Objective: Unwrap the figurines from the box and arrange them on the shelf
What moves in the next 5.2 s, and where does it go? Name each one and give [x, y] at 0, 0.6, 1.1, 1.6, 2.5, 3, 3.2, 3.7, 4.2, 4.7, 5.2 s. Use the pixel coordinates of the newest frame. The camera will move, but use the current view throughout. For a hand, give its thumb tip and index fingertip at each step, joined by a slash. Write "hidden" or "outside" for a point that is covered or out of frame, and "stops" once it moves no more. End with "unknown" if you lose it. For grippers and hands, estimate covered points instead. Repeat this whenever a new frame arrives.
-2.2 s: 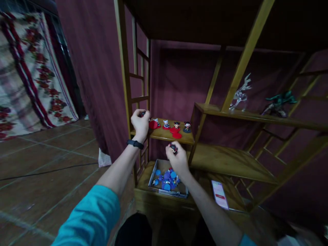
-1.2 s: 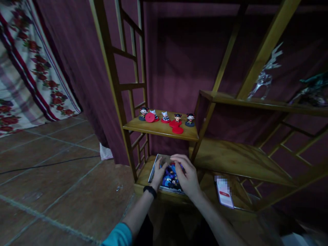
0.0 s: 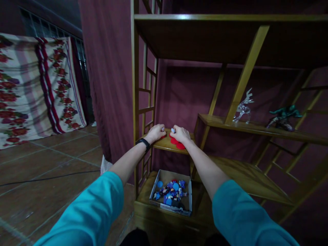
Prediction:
white cat figurine: [163, 129] [154, 121] [163, 156] [168, 179] hidden hidden hidden hidden hidden hidden hidden
white cat figurine with red base: [173, 131] [186, 120] [171, 172] [179, 178] hidden hidden hidden hidden hidden hidden hidden
dark gray round base: [162, 136] [162, 136] [162, 136] [162, 136] [162, 136] [163, 136] [163, 136] [166, 156] [170, 174] [172, 189] hidden
red round base: [157, 134] [157, 134] [157, 134] [157, 134] [157, 134] [162, 148] [164, 156] [170, 174] hidden hidden hidden
red round base: [180, 146] [180, 146] [180, 146] [180, 146] [180, 146] hidden hidden hidden [180, 156] [177, 190] hidden
red round base: [174, 141] [174, 141] [174, 141] [174, 141] [174, 141] [173, 140] [173, 141] [176, 139] [176, 167] [176, 188] hidden
left hand: [165, 132]/[164, 132] [160, 118]/[159, 122] [166, 178]/[165, 184] [171, 181]/[170, 179] [170, 147]/[169, 137] [170, 137]/[167, 136] [167, 138]/[164, 137] [173, 169]/[176, 168] [170, 159]/[174, 160] [171, 181]/[172, 181] [185, 192]/[185, 188]
right hand: [172, 133]/[174, 131] [185, 117]/[186, 121] [171, 171]/[173, 174] [179, 179]/[179, 178] [226, 216]/[219, 209] [174, 137]/[175, 132] [170, 142]/[172, 141] [176, 139]/[176, 138] [167, 160]/[167, 162] [178, 180]/[174, 180] [241, 205]/[234, 200]

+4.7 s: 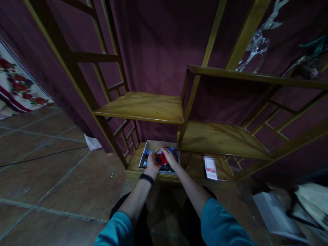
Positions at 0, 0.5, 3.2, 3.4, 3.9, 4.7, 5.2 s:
clear glass deer figurine: [258, 44] [258, 44] [158, 153] hidden hidden [153, 153] [153, 153]
green action figure: [311, 57] [311, 57] [173, 172] [175, 171] [176, 174] [180, 171] [172, 173]
left hand: [156, 152]/[158, 152] [169, 162]/[170, 158] [168, 155]/[164, 153] [165, 155]/[161, 148] [171, 161]/[172, 161] [171, 168]/[170, 164] [172, 182]/[172, 176]
right hand: [164, 150]/[160, 150] [227, 171]/[220, 167] [176, 180]/[175, 170] [178, 180]/[176, 170] [179, 183]/[177, 172] [182, 175]/[181, 167] [175, 175]/[173, 173]

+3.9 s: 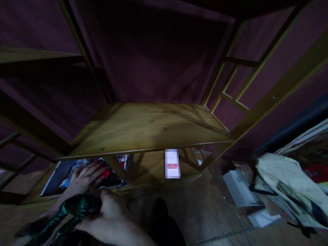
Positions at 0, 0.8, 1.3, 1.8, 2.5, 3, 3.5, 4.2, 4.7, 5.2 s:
green action figure: [74, 212] [86, 201] [72, 208] [71, 183] [81, 171] [67, 182] [46, 195] [36, 233] outside outside
left hand: [103, 174]/[108, 172] [74, 197]/[79, 188] [59, 233]/[70, 215] [56, 205]/[60, 191] [62, 185]/[67, 179] [47, 193]/[59, 186] [37, 200]/[41, 200] [22, 242]/[32, 242] outside outside
right hand: [66, 236]/[86, 201] [83, 211]/[94, 190] [71, 215]/[79, 205] [66, 201]/[70, 186] [87, 181]/[92, 172] [66, 195]/[79, 183] [51, 208]/[63, 192] outside/[47, 243] outside outside

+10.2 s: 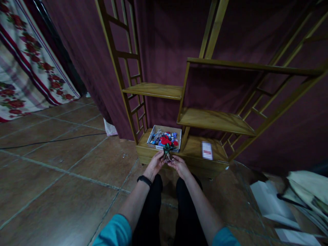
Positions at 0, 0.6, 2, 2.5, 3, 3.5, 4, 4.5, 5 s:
green action figure: [168, 152] [170, 152] [172, 150] [171, 150] [170, 152] [177, 155] [179, 157] [178, 156] [170, 150]
left hand: [164, 154]/[164, 152] [166, 155]/[165, 151] [168, 156]/[168, 150] [168, 158]/[168, 151] [170, 159]/[169, 153] [171, 164]/[174, 155] [168, 163]/[174, 155] [170, 163]/[174, 154] [169, 158]/[168, 152]
right hand: [172, 159]/[172, 157] [173, 158]/[173, 158] [177, 156]/[176, 155] [177, 157]/[178, 154] [177, 158]/[179, 154] [176, 158]/[178, 153] [176, 158]/[179, 153] [177, 158]/[179, 153] [175, 158]/[175, 154]

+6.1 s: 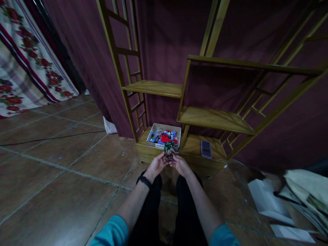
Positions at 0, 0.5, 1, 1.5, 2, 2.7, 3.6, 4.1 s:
green action figure: [170, 151] [167, 150] [168, 151] [171, 151] [171, 150] [169, 148] [173, 149] [176, 150]
left hand: [164, 152]/[169, 154] [164, 153]/[166, 153] [167, 155]/[165, 155] [169, 157]/[170, 153] [169, 157]/[169, 153] [169, 156]/[166, 150] [175, 161]/[173, 153] [167, 156]/[167, 154]
right hand: [173, 157]/[171, 157] [173, 157]/[172, 157] [178, 154]/[177, 151] [178, 155]/[179, 153] [177, 155]/[177, 152] [174, 157]/[174, 151] [174, 156]/[174, 152] [177, 156]/[177, 154]

